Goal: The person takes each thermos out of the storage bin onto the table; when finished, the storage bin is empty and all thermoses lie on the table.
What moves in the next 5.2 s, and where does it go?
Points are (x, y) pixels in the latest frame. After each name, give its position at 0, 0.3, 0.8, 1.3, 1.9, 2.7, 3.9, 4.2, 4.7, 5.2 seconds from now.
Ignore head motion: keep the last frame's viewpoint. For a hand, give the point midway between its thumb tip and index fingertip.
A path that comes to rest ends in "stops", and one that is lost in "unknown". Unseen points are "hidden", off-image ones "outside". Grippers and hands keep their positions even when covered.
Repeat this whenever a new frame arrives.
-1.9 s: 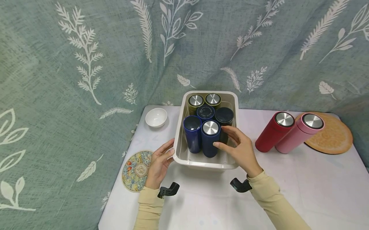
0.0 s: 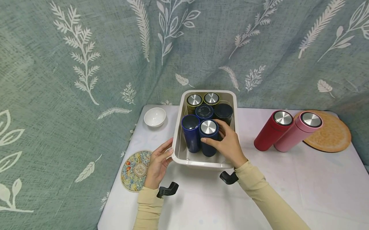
navy thermos with silver top: (209, 137) (209, 137) (209, 139) (209, 140) (211, 141) (213, 142) (227, 138) (237, 137) (256, 138) (271, 137)
right hand: (200, 130) (200, 130) (200, 132) (200, 134) (202, 136) (205, 135) (222, 132) (232, 132) (253, 130) (270, 129)

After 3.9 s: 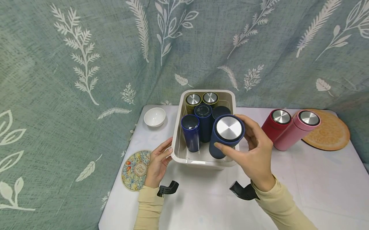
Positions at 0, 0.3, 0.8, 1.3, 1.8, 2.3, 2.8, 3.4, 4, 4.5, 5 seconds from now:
navy thermos with silver top: (225, 136) (234, 135) (253, 136) (267, 135) (267, 136) (261, 136) (255, 136) (252, 132) (248, 126) (247, 117) (246, 114)
right hand: (220, 131) (230, 130) (250, 128) (266, 127) (265, 127) (257, 126) (253, 125) (247, 121) (240, 112) (239, 103) (241, 102)

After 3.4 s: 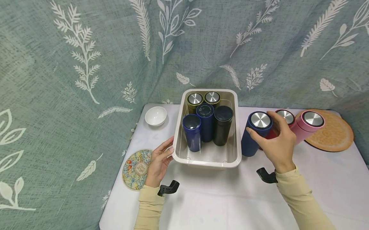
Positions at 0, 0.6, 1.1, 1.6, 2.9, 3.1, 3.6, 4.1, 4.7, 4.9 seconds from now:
navy thermos with silver top: (255, 133) (250, 126) (250, 117) (249, 114) (247, 108) stops
red thermos: (276, 130) (276, 130) (276, 130) (276, 130) (276, 130) (276, 130) (270, 130) (270, 123) (266, 111) (266, 112)
right hand: (250, 122) (243, 112) (242, 103) (244, 102) (244, 96) (251, 103) (267, 120) (266, 113) (262, 101) (263, 100)

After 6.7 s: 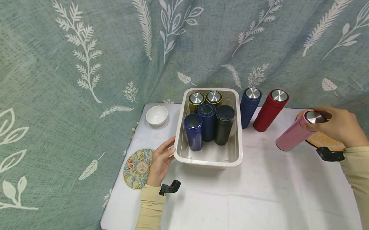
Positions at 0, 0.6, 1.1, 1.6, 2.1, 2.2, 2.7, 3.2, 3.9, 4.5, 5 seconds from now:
pink thermos: (299, 130) (297, 114) (295, 112) (295, 111) stops
right hand: (300, 116) (299, 101) (295, 98) (299, 96) (266, 103) (258, 107) (232, 115) (222, 115) (218, 115) (217, 118) (217, 120)

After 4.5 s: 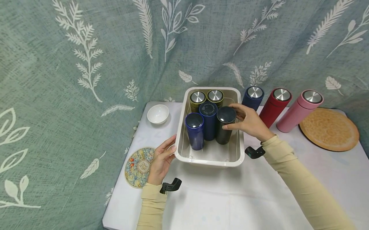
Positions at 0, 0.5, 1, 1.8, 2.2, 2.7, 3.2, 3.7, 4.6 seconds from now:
black thermos: (225, 125) (225, 128) (226, 126) (245, 115) (264, 115) (286, 120) (295, 130) (301, 132) (303, 131)
right hand: (218, 117) (219, 119) (221, 117) (249, 106) (269, 106) (288, 111) (295, 117) (302, 120) (307, 121)

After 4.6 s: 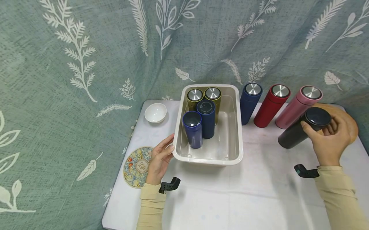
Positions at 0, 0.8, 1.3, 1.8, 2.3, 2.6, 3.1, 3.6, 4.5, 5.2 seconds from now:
right hand: (306, 118) (308, 115) (309, 115) (309, 115) (317, 114) (319, 112) (309, 109) (275, 109) (217, 109) (194, 120)

